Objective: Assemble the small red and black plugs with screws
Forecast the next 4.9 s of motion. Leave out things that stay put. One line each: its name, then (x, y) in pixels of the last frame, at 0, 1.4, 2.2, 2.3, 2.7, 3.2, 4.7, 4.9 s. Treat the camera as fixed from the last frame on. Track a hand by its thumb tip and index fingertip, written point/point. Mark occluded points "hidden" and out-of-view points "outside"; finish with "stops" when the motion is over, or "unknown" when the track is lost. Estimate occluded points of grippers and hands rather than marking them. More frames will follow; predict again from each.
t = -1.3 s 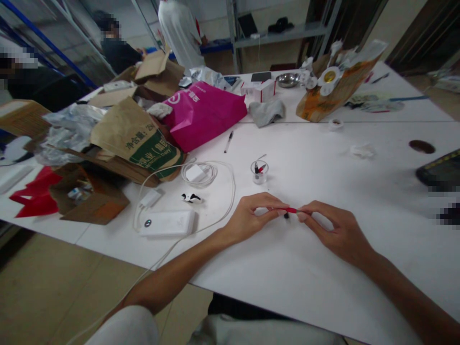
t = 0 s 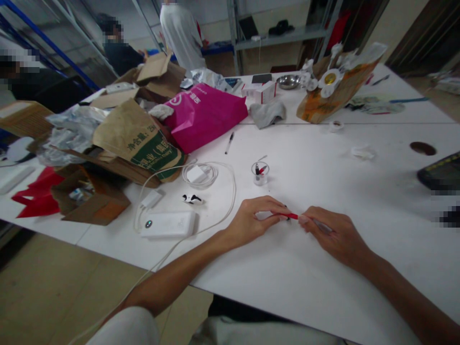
small red plug: (291, 216) (291, 215) (262, 167) (262, 169) (264, 176) (260, 172) stops
small black plug: (288, 218) (288, 218) (288, 218) (288, 218) (288, 218) (288, 218) (276, 201) (277, 202)
small silver screw: hidden hidden hidden hidden hidden (345, 218) (319, 200) (317, 200)
left hand: (287, 218)/(294, 214) (288, 220)/(287, 214) (267, 171)/(266, 164) (263, 165)/(262, 158) (267, 168)/(268, 166) (263, 171)/(266, 164) (276, 206)/(281, 200) (277, 207)/(282, 200)
right hand: (303, 220)/(304, 228) (305, 217)/(308, 231) (309, 217)/(311, 226) (311, 216)/(312, 227) (311, 217)/(310, 225) (317, 213)/(320, 209) (318, 203)/(317, 200) (317, 204)/(317, 200)

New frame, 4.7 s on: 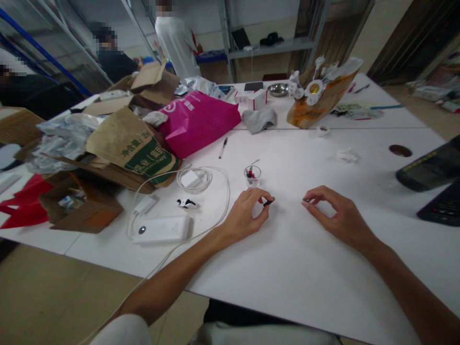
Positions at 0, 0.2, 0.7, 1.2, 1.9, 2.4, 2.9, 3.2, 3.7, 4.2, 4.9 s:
small black plug: (267, 203) (269, 204) (274, 208) (276, 215) (278, 216) (280, 216) (281, 217) (281, 216) (282, 219) (252, 172) (254, 176)
small silver screw: (307, 200) (306, 201) (293, 210) (288, 216) (288, 215) (289, 216) (289, 217) hidden hidden hidden hidden
left hand: (267, 207)/(272, 202) (269, 208)/(273, 202) (274, 214)/(282, 208) (280, 221)/(285, 217) (281, 220)/(288, 215) (281, 220)/(288, 215) (281, 221)/(288, 216) (282, 221)/(288, 217) (282, 222)/(288, 220) (259, 171)/(259, 167) (257, 174)/(260, 170)
right hand: (306, 204)/(305, 201) (306, 204)/(305, 201) (295, 215)/(293, 212) (292, 221)/(288, 216) (291, 220)/(289, 217) (289, 219)/(288, 217) (291, 219)/(292, 226) (290, 221)/(290, 222) (289, 218)/(295, 233) (293, 215)/(296, 225) (293, 218)/(294, 225)

